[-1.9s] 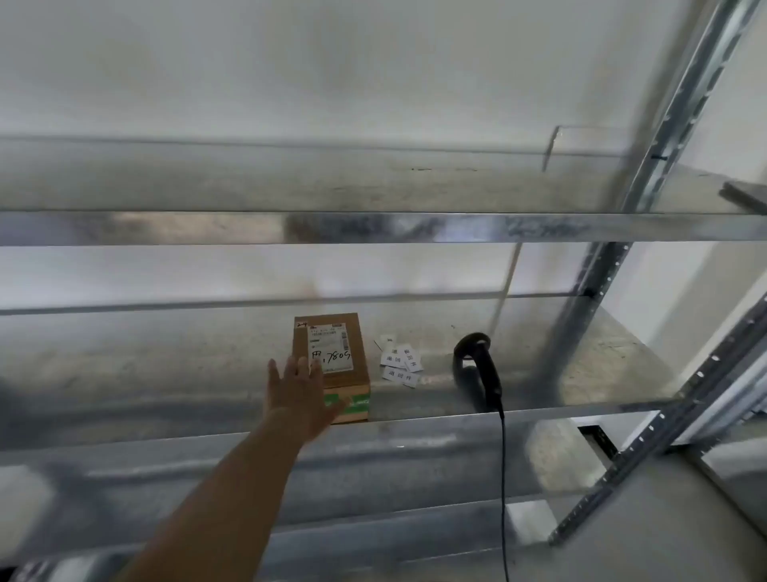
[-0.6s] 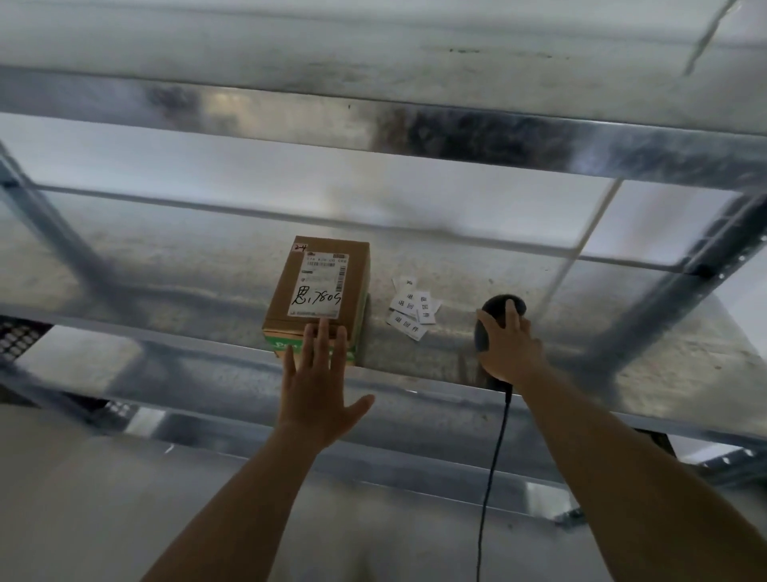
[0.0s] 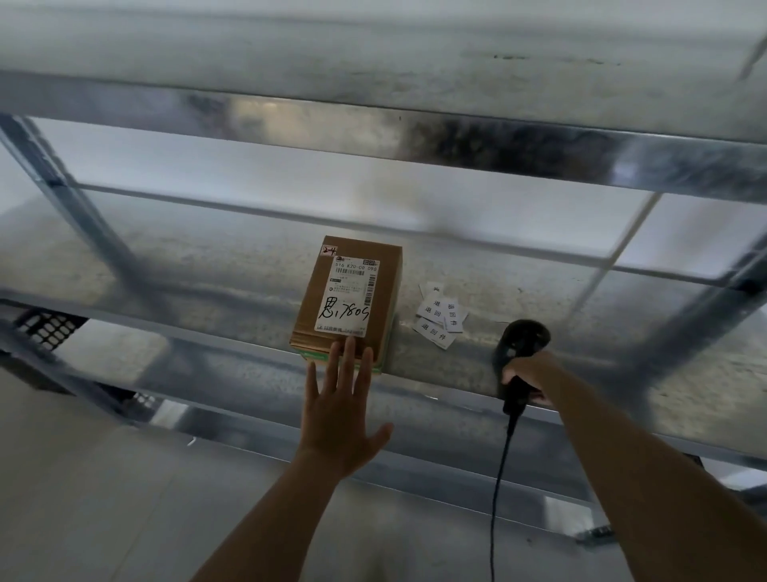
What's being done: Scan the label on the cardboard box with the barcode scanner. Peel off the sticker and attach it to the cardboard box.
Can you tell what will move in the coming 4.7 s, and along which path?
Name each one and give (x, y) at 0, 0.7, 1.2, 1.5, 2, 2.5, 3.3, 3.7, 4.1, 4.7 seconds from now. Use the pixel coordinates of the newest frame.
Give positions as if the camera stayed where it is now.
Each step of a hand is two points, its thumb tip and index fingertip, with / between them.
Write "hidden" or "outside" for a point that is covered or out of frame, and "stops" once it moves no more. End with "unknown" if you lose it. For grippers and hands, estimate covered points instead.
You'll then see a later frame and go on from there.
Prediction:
black corded barcode scanner: (521, 362) (399, 268) (353, 276) (352, 279) (349, 280) (352, 287) (460, 301) (529, 346) (541, 356) (536, 334)
left hand: (395, 423)/(364, 352) (394, 424)/(360, 349) (394, 423)/(361, 348) (397, 425)/(366, 350) (394, 422)/(364, 348) (391, 427)/(360, 352) (396, 398)/(370, 330) (397, 384)/(373, 322) (400, 382)/(375, 318) (402, 382)/(382, 313)
right hand: (505, 383)/(517, 376) (377, 286)/(385, 274) (346, 291)/(354, 285) (340, 294)/(355, 286) (340, 297)/(350, 290) (346, 299)/(356, 293) (448, 309)/(460, 306) (517, 352)/(537, 345) (534, 364)/(558, 356) (531, 342)/(550, 335)

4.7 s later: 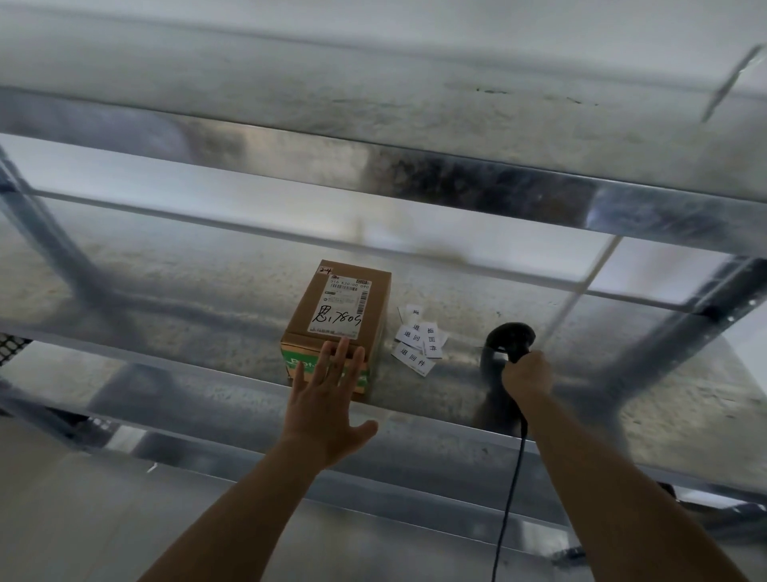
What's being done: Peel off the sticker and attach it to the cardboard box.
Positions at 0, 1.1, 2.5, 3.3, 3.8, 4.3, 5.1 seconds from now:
white sticker with printed characters: (413, 359) (413, 359) (402, 303) (393, 300) (380, 298) (385, 312) (385, 337)
left hand: (379, 418)/(359, 344) (381, 408)/(362, 333) (367, 312)/(373, 317) (371, 304)/(376, 315) (374, 299)/(377, 308) (385, 309)/(387, 318) (392, 316)/(390, 329)
right hand: (510, 369)/(528, 362) (405, 395)/(415, 360) (427, 313)/(435, 321) (411, 299)/(407, 291) (389, 296)/(384, 294) (391, 310)/(383, 311) (393, 313)/(387, 309)

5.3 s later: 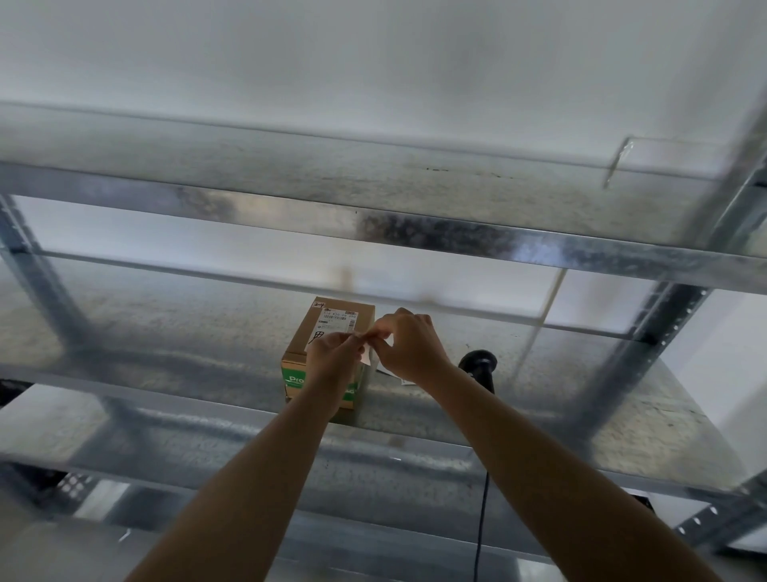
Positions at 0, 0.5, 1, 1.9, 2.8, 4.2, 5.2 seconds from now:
white sticker with printed characters: (364, 350) (364, 352) (355, 337) (361, 336) (363, 347) (418, 320) (443, 339)
sticker backing paper: hidden hidden hidden hidden hidden (383, 339) (391, 253)
left hand: (364, 334)/(368, 342) (367, 337)/(368, 340) (366, 339)/(369, 342) (365, 336)/(365, 340) (378, 342)/(374, 350) (363, 354)/(364, 354) (393, 258)/(383, 274)
right hand: (365, 331)/(362, 327) (372, 330)/(368, 333) (367, 335)/(362, 338) (370, 335)/(364, 338) (369, 349)/(369, 347) (440, 320)/(432, 324) (471, 326)/(469, 332)

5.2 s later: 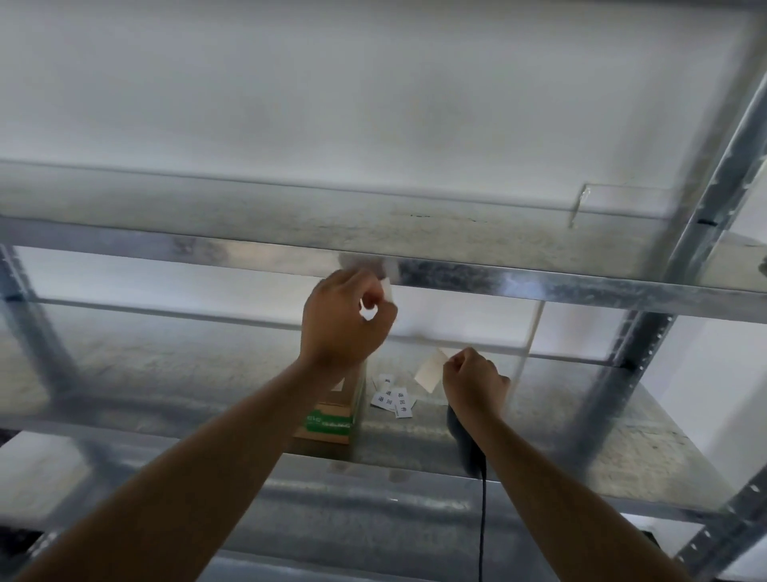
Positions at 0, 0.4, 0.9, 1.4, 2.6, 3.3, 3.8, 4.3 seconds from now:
white sticker with printed characters: (433, 370) (427, 371) (438, 372) (438, 359) (357, 340) (334, 348) (339, 363) (344, 362)
sticker backing paper: (382, 292) (362, 192) (355, 228) (385, 233) stops
left hand: (384, 296)/(376, 311) (357, 194)/(356, 207) (353, 216)/(354, 217) (346, 221)/(342, 220) (360, 358)/(342, 352) (339, 358)/(335, 357) (350, 400)/(356, 383) (351, 398)/(357, 390)
right hand: (457, 357)/(456, 363) (450, 353)/(450, 359) (458, 355)/(458, 360) (462, 343)/(461, 349) (384, 335)/(381, 351) (342, 349)/(352, 345) (364, 363)/(364, 365) (368, 363)/(364, 368)

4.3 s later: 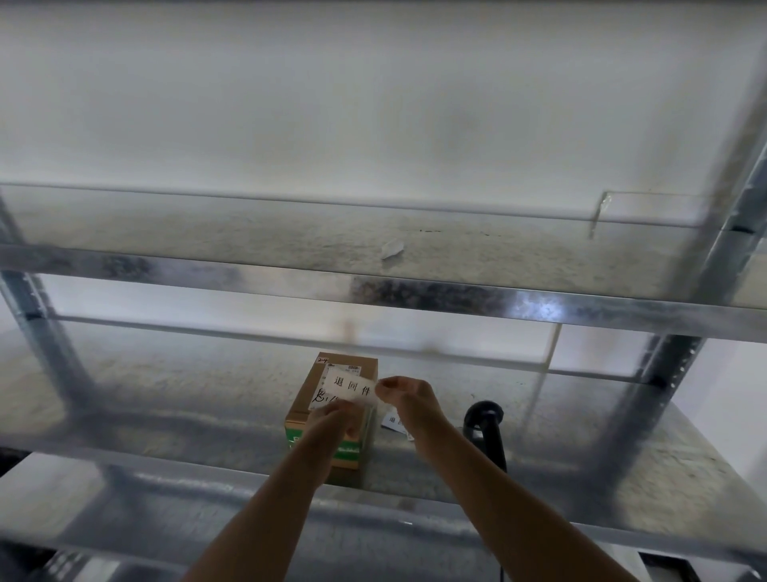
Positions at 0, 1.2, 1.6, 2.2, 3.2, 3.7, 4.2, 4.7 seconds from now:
white sticker with printed characters: (351, 386) (348, 358) (343, 359) (330, 352) (321, 356) stops
left hand: (358, 424)/(365, 415) (333, 534)/(334, 453) (317, 537)/(334, 464) (312, 522)/(329, 463) (319, 538)/(333, 470) (317, 535)/(331, 467) (317, 535)/(331, 471) (314, 529)/(331, 475)
right hand: (376, 388)/(372, 392) (362, 355)/(367, 360) (355, 355)/(369, 358) (342, 349)/(357, 354) (336, 349)/(345, 355) (339, 350)/(349, 357) (326, 348)/(334, 354) (323, 346)/(341, 356)

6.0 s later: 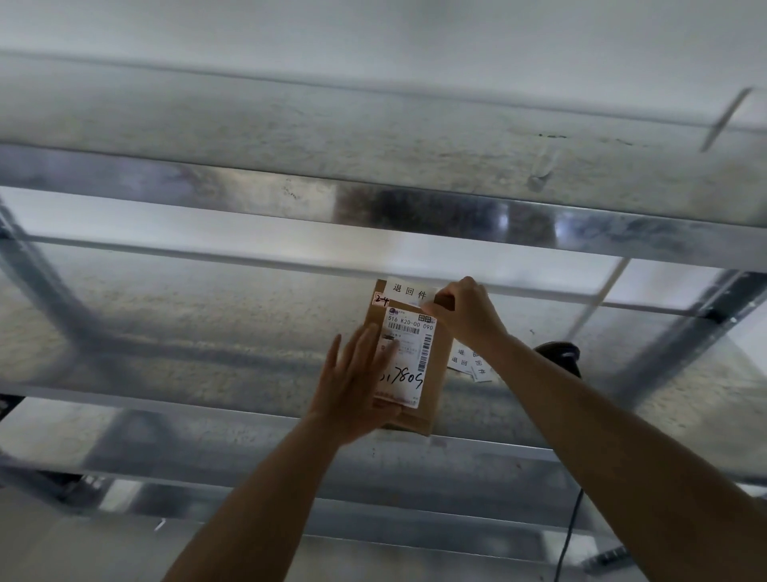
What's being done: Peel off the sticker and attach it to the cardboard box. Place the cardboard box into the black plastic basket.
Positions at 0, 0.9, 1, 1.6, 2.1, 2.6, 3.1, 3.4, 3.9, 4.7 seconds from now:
cardboard box with shipping label: (403, 358) (404, 354) (404, 354) (398, 362) (379, 369) (305, 421) outside outside outside outside
white sticker with printed characters: (410, 293) (405, 294) (405, 293) (394, 295) (359, 299) (263, 350) outside outside outside outside
left hand: (403, 408)/(391, 338) (401, 432)/(367, 329) (406, 426)/(367, 329) (395, 428)/(354, 337) (375, 437)/(331, 346) (302, 495)/(239, 418) outside outside outside outside
right hand: (419, 306)/(436, 313) (386, 422)/(430, 322) (390, 434)/(430, 327) (403, 444)/(414, 344) (406, 444)/(400, 354) (357, 496)/(320, 402) outside/(4, 552) outside outside outside

